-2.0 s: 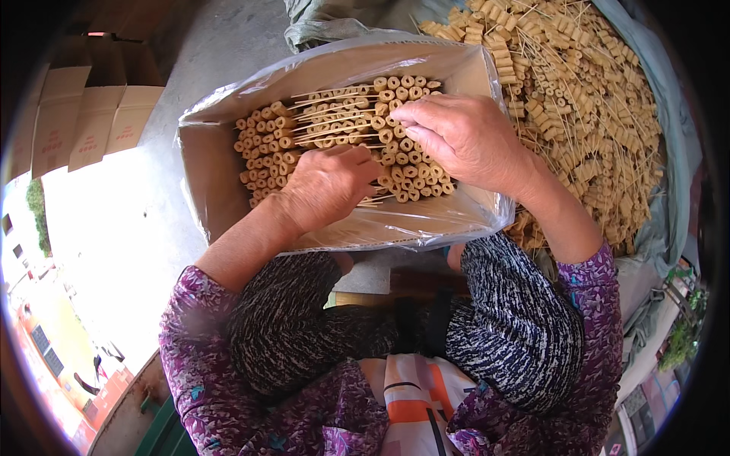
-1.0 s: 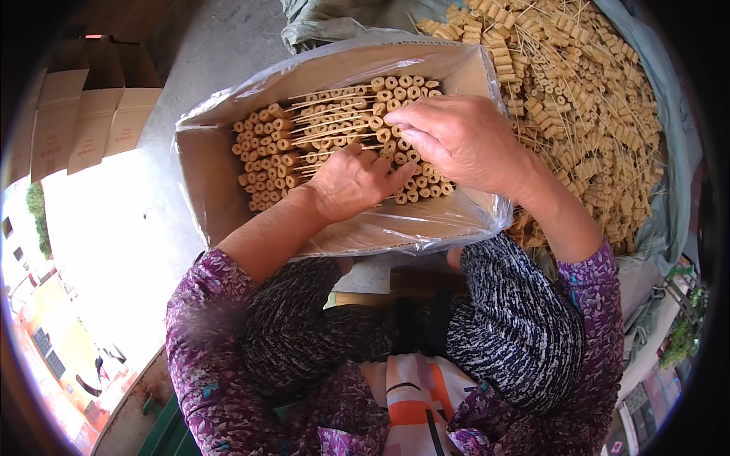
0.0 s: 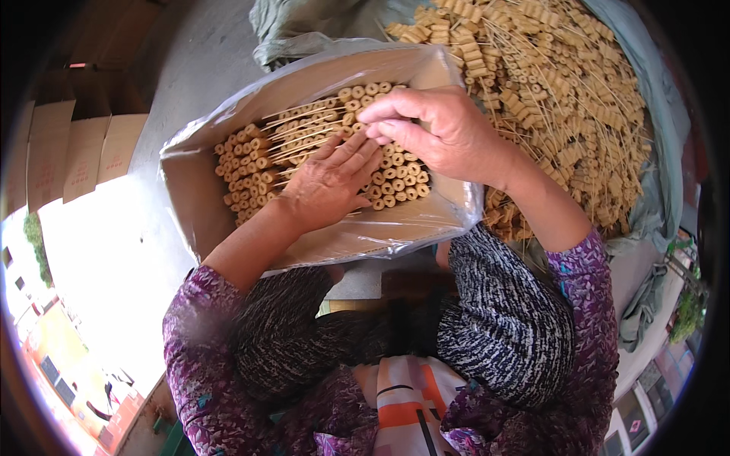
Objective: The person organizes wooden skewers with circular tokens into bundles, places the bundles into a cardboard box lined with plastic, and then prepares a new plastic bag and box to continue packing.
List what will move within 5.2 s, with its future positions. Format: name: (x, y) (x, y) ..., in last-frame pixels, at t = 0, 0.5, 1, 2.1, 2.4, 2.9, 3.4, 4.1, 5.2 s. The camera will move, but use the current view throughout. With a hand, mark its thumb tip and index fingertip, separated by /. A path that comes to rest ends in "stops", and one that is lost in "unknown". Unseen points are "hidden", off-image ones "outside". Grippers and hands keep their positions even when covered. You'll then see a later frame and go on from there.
bundle of skewers with tan rings: hidden (456, 157) (471, 164) (462, 169) (463, 184) (463, 175) (452, 192) (440, 196) (442, 162)
left hand: (366, 204)/(383, 150) (472, 286)/(500, 284) (445, 191)/(442, 173) (469, 155)/(471, 156) (443, 150)/(465, 163) (445, 143)/(470, 155) (458, 189)/(461, 178) (447, 190)/(448, 178) (444, 149)/(443, 142)
right hand: (380, 123)/(368, 116) (459, 165)/(464, 151) (469, 181)/(466, 166) (529, 179)/(532, 167) (482, 189)/(481, 171) (472, 200)/(463, 181) (489, 158)/(486, 149) (464, 143)/(458, 132) (505, 202)/(508, 184)

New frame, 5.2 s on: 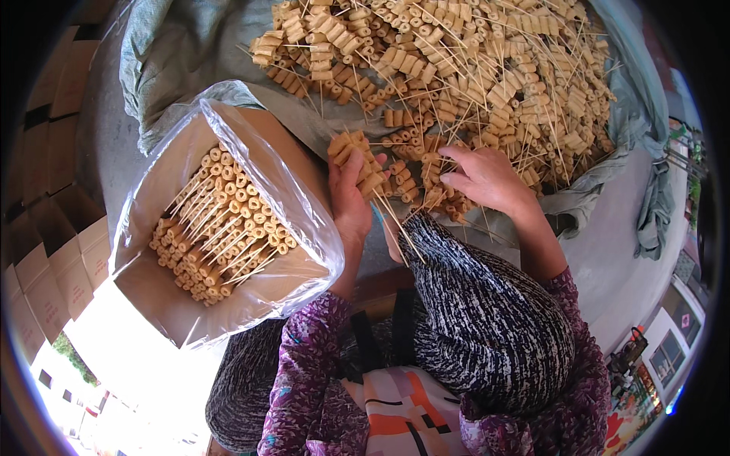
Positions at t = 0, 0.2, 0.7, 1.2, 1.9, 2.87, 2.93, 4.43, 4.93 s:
bundle of skewers with tan rings: (358, 162) (359, 163) (365, 164) (368, 161) (355, 157) (375, 139) (375, 138) (380, 137) (386, 143)
left hand: (351, 149)/(354, 138) (353, 151)/(357, 140) (348, 152)/(361, 133) (339, 153)/(353, 129) (347, 157)/(345, 132) (354, 143)/(381, 138) (351, 139)/(387, 136) (339, 140)/(386, 130) (366, 142)/(389, 125)
right hand: (448, 178)/(447, 154) (452, 166)/(457, 159) (425, 161)/(431, 174) (391, 185)/(399, 202) (394, 151)/(389, 145) (401, 203)/(396, 190) (387, 214)/(379, 202) (397, 210)/(390, 201) (432, 163)/(422, 147)

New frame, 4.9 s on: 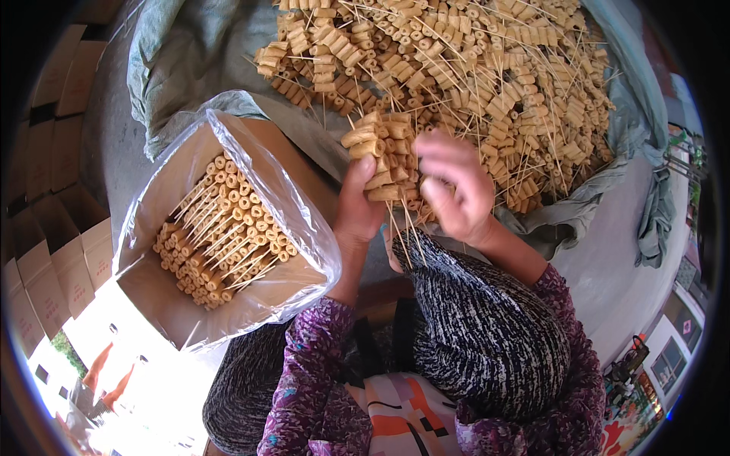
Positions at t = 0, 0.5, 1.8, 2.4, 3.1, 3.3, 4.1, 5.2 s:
cardboard box: (224, 228) (224, 228) (200, 250) (210, 248) (225, 226) stops
clear plastic liner bag: (165, 171) (165, 171) (154, 193) (162, 191) (169, 175) stops
bundle of skewers with tan rings: (384, 156) (497, 150) (210, 277) (253, 259) (249, 254) (242, 257) (237, 261) (236, 258)
bundle of skewers with tan rings: hidden hidden hidden hidden hidden hidden (405, 190) (412, 148)
left hand: (364, 155)/(388, 138) (511, 211)/(463, 106) (224, 300)/(189, 244) (262, 293)/(248, 240) (251, 284)/(248, 243) (246, 285)/(220, 233) (213, 253)/(212, 235) (212, 253)/(209, 236)
right hand: (428, 176)/(418, 160) (487, 96)/(420, 81) (290, 335)/(296, 269) (339, 278)/(345, 265) (361, 247)/(353, 240) (378, 235)/(372, 227) (402, 198)/(402, 164) (412, 161)/(405, 126)

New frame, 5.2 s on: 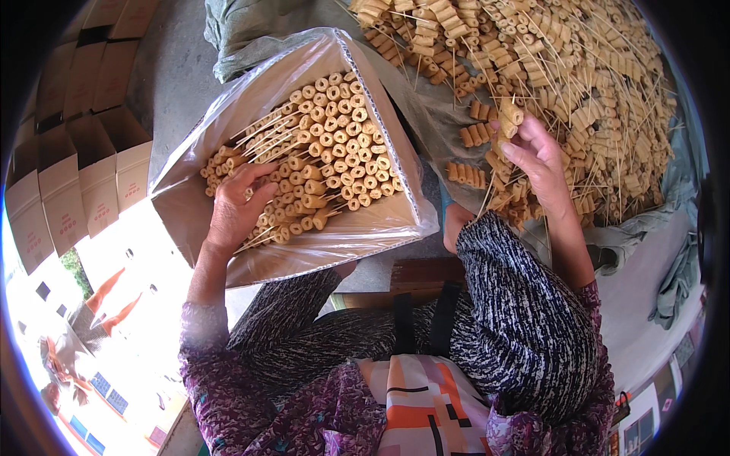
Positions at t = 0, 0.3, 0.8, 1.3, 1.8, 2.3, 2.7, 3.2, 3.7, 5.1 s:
bundle of skewers with tan rings: (505, 131) (530, 125) (455, 147) (443, 136) (456, 137) (442, 127) (439, 129) (446, 131) (445, 126) (444, 132)
left hand: (270, 188)/(270, 169) (255, 193)/(256, 167) (461, 133)/(455, 120) (437, 117)/(440, 113) (434, 114)/(450, 111) (439, 114)/(433, 104) (432, 114)/(431, 104) (441, 114)/(439, 107) (434, 110)/(442, 100) (423, 120)/(445, 107)
right hand: (505, 143)/(502, 109) (539, 129)/(529, 99) (487, 163)/(494, 136) (506, 133)/(504, 145) (471, 187)/(482, 191) (482, 144)/(475, 138) (507, 133)/(510, 116) (468, 121)/(466, 121) (495, 141)/(488, 147) (508, 104)/(504, 87)

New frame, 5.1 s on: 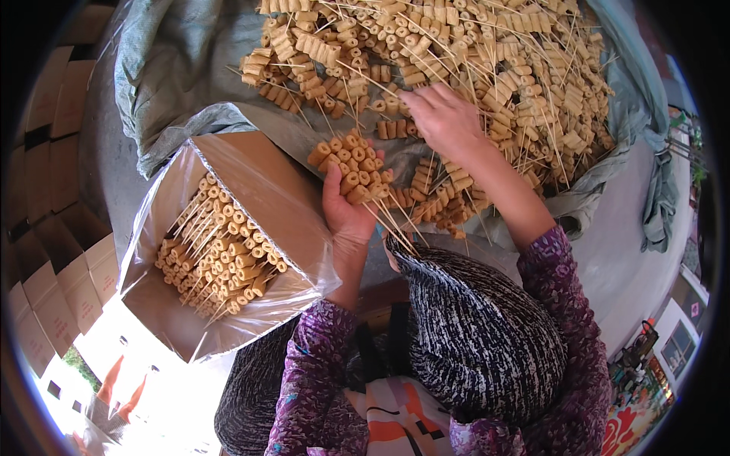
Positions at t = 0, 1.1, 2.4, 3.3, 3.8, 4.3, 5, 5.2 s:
cardboard box: (222, 242) (222, 242) (222, 242) (211, 255) stops
clear plastic liner bag: (161, 192) (161, 192) (161, 192) (147, 214) (150, 207) (149, 208) (154, 211) (150, 216)
bundle of skewers with tan rings: (352, 166) (387, 163) (89, 309) (210, 221) (209, 220) (213, 222) (201, 235) (198, 235)
left hand: (327, 163)/(350, 140) (385, 169)/(372, 130) (130, 372)/(32, 272) (210, 246)/(210, 204) (205, 256)/(204, 203) (224, 243)/(199, 200) (217, 285)/(206, 256) (222, 310)/(224, 296)
right hand: (412, 113)/(403, 98) (418, 161)/(409, 137) (337, 255)/(310, 213) (331, 278)/(323, 270) (335, 263)/(325, 266) (338, 261)/(328, 263) (342, 262)/(332, 259) (340, 279)/(334, 258)

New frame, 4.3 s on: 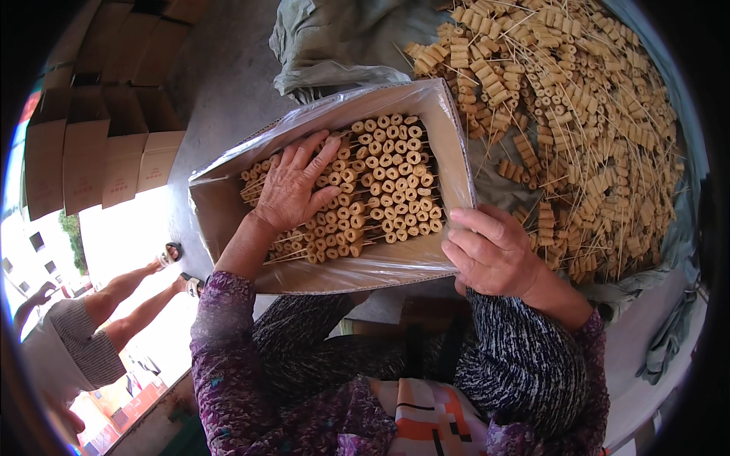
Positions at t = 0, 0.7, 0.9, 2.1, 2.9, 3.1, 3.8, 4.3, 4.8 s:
cardboard box: (339, 189) (342, 192) (339, 194) (342, 192) (339, 192) (335, 192) (322, 198) (310, 206) (310, 206)
clear plastic liner bag: (317, 113) (317, 119) (312, 121) (315, 118) (314, 118) (307, 120) (309, 114) (294, 125) (319, 143)
left hand: (337, 191)/(336, 140) (314, 224)/(321, 191) (303, 249)/(314, 238) (313, 223)/(315, 196) (313, 213)/(317, 194) (316, 203)/(316, 178) (196, 184)/(188, 162) (181, 199)/(179, 198) (275, 179)/(297, 135)
right hand: (459, 251)/(456, 248) (463, 252)/(460, 246) (459, 265)/(461, 246) (467, 248)/(460, 246) (462, 253)/(457, 246) (454, 268)/(453, 244) (462, 82)/(445, 90) (450, 164)/(455, 162) (422, 204)/(423, 192)

